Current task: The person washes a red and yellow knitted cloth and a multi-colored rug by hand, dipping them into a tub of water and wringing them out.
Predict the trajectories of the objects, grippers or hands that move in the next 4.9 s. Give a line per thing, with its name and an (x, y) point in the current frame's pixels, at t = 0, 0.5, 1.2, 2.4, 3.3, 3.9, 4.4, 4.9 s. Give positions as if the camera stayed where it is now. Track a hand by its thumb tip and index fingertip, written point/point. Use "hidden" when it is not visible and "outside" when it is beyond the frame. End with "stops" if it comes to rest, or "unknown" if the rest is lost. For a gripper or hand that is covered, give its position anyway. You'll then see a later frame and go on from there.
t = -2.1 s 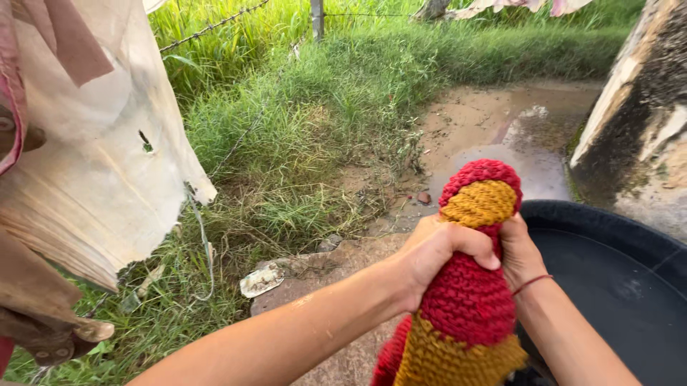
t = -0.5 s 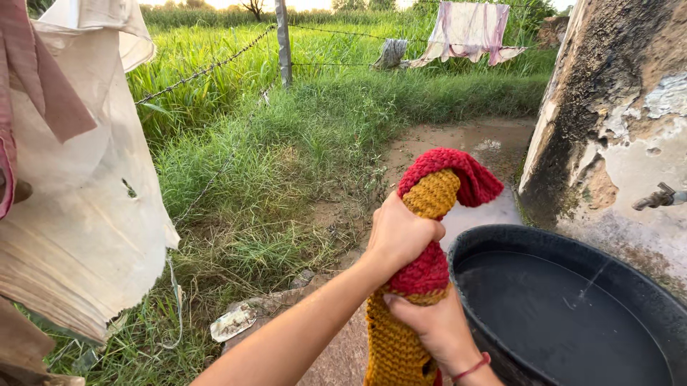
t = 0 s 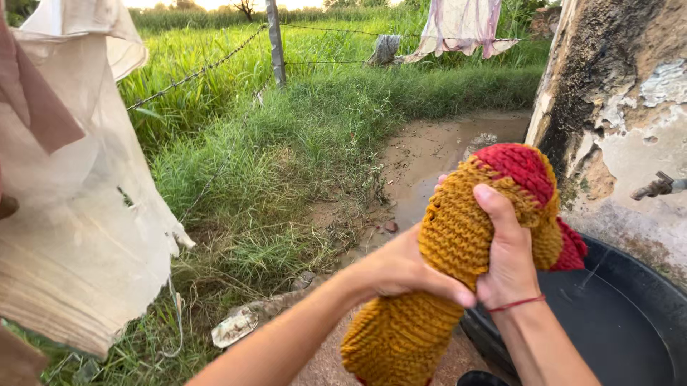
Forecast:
red and yellow knitted cloth: (462, 252) (454, 213) (441, 213) (626, 191) (529, 283) (539, 276) (500, 193) (493, 57)
left hand: (463, 298)/(470, 239) (476, 194)/(472, 184) (454, 144)/(473, 159) (485, 143)/(493, 137) (468, 231)/(502, 260) (466, 222)/(504, 254) (421, 127)/(430, 141) outside/(466, 10)
right hand: (479, 193)/(460, 183) (497, 236)/(438, 200) (424, 225)/(424, 188) (536, 164)/(596, 128) (490, 365)/(464, 333) (475, 345)/(463, 311) (480, 194)/(467, 168) (534, 138)/(493, 206)

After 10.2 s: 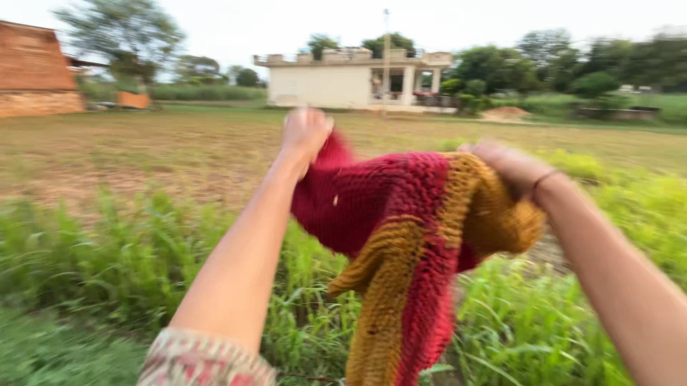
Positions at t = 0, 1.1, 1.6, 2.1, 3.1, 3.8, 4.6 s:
red and yellow knitted cloth: (413, 236) (382, 250) (392, 246) (392, 236) (375, 250) (350, 248) (379, 224)
left hand: (326, 121)/(323, 129) (266, 264)/(274, 264) (241, 259)/(246, 261) (254, 273)/(272, 284) (318, 250)/(333, 258) (252, 193)/(262, 193) (156, 71)/(164, 66)
right hand: (465, 146)/(467, 161) (446, 311)/(424, 296) (488, 276)/(468, 269) (490, 246)/(452, 266) (412, 184)/(397, 195) (416, 124)/(423, 133) unknown

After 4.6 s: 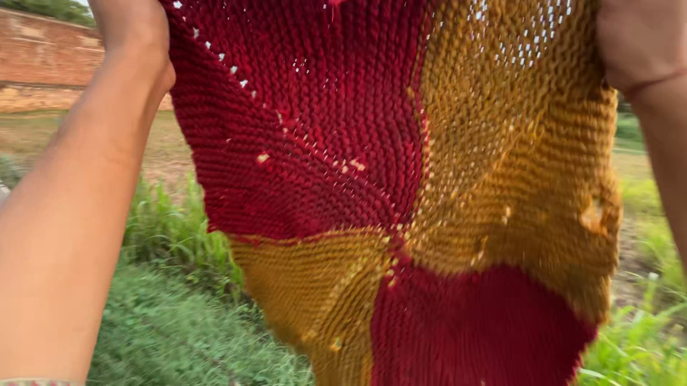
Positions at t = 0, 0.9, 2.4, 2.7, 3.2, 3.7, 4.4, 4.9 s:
red and yellow knitted cloth: (403, 204) (304, 256) (332, 289) (335, 288) (316, 327) (282, 349) (277, 347) (282, 330)
left hand: outside (108, 73)/(125, 69) (207, 172)/(212, 167) (226, 198)/(229, 195) (252, 247)/(254, 246) (192, 320)/(177, 310) (204, 325)/(204, 320) (219, 291)/(224, 292)

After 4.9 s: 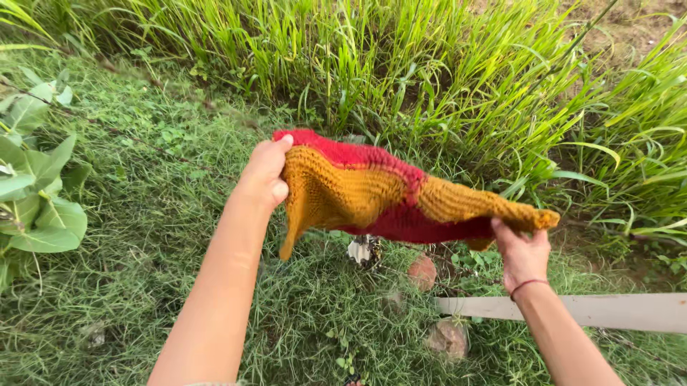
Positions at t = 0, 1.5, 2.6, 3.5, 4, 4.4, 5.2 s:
red and yellow knitted cloth: (399, 198) (412, 210) (412, 224) (378, 169) hidden hidden hidden
left hand: (290, 137)/(296, 137) (306, 211)/(302, 191) (276, 183)/(271, 176) outside outside unknown
right hand: (502, 223)/(519, 218) (507, 242)/(509, 225) (541, 252)/(534, 253) outside outside outside unknown

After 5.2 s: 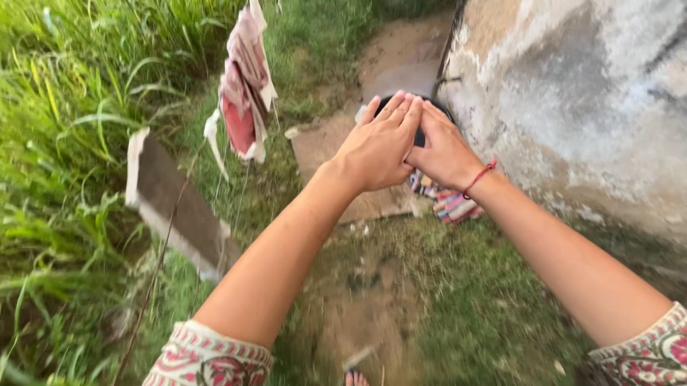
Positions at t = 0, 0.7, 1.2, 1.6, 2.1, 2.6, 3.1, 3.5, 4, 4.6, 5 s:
left hand: (403, 160)/(413, 96) (386, 66)/(400, 25) (410, 42)/(423, 10) (415, 41)/(431, 14) (413, 47)/(433, 24) (417, 63)/(438, 40) (428, 100)/(447, 80) (432, 126)/(450, 114) (425, 122)/(433, 125) (433, 151)/(440, 152) (438, 175)/(436, 172)
right hand: (400, 147)/(405, 98) (387, 59)/(399, 31) (411, 41)/(422, 18) (419, 42)/(431, 24) (419, 46)/(436, 30) (421, 64)/(445, 47) (431, 102)/(454, 87) (437, 125)/(454, 116) (485, 188)/(494, 186) (437, 181)/(447, 168) (440, 181)/(448, 176)

